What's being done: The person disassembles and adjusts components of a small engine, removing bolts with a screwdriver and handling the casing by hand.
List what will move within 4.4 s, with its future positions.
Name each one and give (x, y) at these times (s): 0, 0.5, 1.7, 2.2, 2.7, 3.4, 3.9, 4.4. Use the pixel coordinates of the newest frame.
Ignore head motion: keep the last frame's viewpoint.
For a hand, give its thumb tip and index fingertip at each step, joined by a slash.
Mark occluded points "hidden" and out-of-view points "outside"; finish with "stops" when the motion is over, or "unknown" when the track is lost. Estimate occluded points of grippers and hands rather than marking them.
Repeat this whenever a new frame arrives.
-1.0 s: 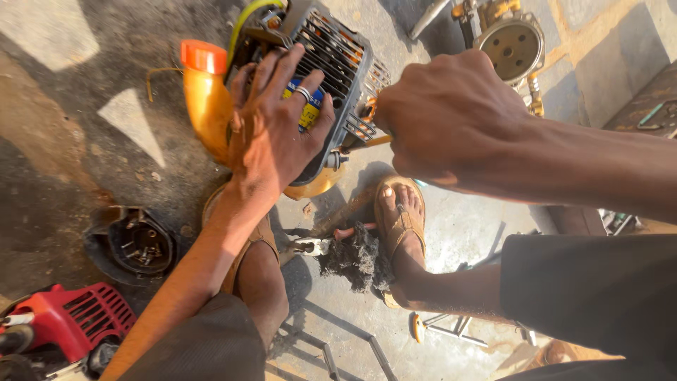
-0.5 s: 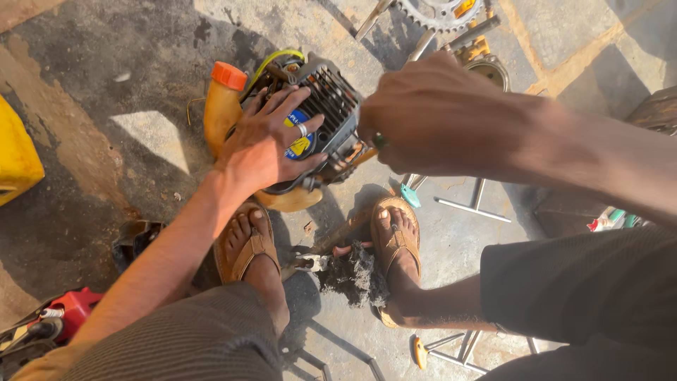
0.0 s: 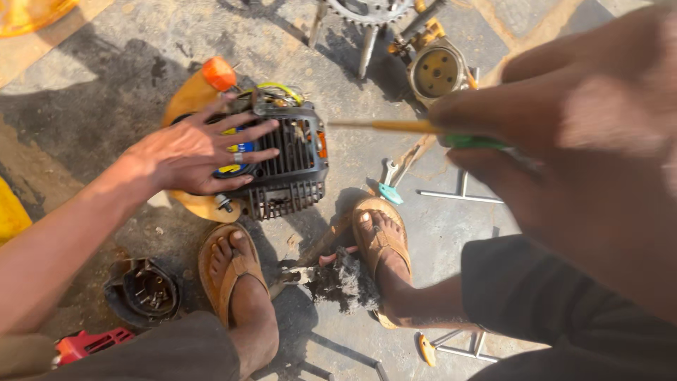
black engine with orange fuel tank: (252, 153) (262, 144) (222, 139) stops
green and yellow screwdriver: (444, 133) (403, 169) hidden hidden (413, 176) (481, 214) (503, 222) (468, 203)
left hand: (250, 180)/(284, 148) (235, 170)/(271, 133) (99, 285)/(103, 274) (108, 300)/(109, 291) (85, 293)/(81, 290) outside (278, 332)/(267, 308) (291, 338)/(280, 315)
right hand: (457, 159)/(446, 119) (526, 197)/(461, 167) unknown

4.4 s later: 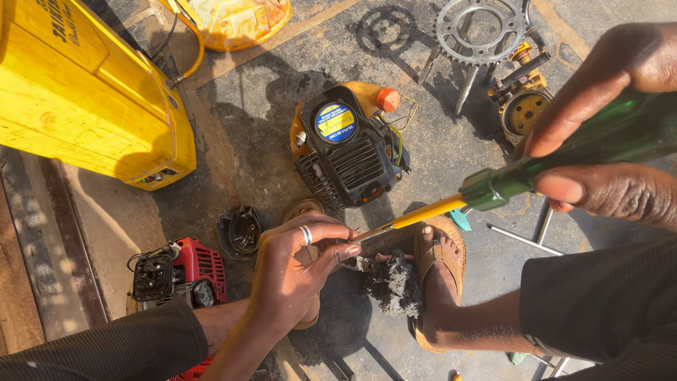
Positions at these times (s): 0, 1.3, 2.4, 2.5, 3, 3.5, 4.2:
green and yellow screwdriver: (508, 180) (506, 181) (383, 199) (387, 204) (400, 219) (418, 239) (371, 205)
small metal screw: (352, 240) (347, 233) hidden hidden (369, 203) (352, 197) (354, 199)
left hand: (355, 249)/(352, 229) (344, 243)/(347, 226) (358, 217)/(357, 207) (364, 219)/(358, 216) (373, 207)/(368, 198) (355, 204)/(351, 204) (356, 204)/(351, 204)
right hand: (565, 168)/(558, 145) (548, 204)/(540, 188) (466, 222)/(415, 187) (445, 247)/(389, 207) (445, 267)/(414, 222) (467, 268)/(435, 240) (406, 248)/(379, 209)

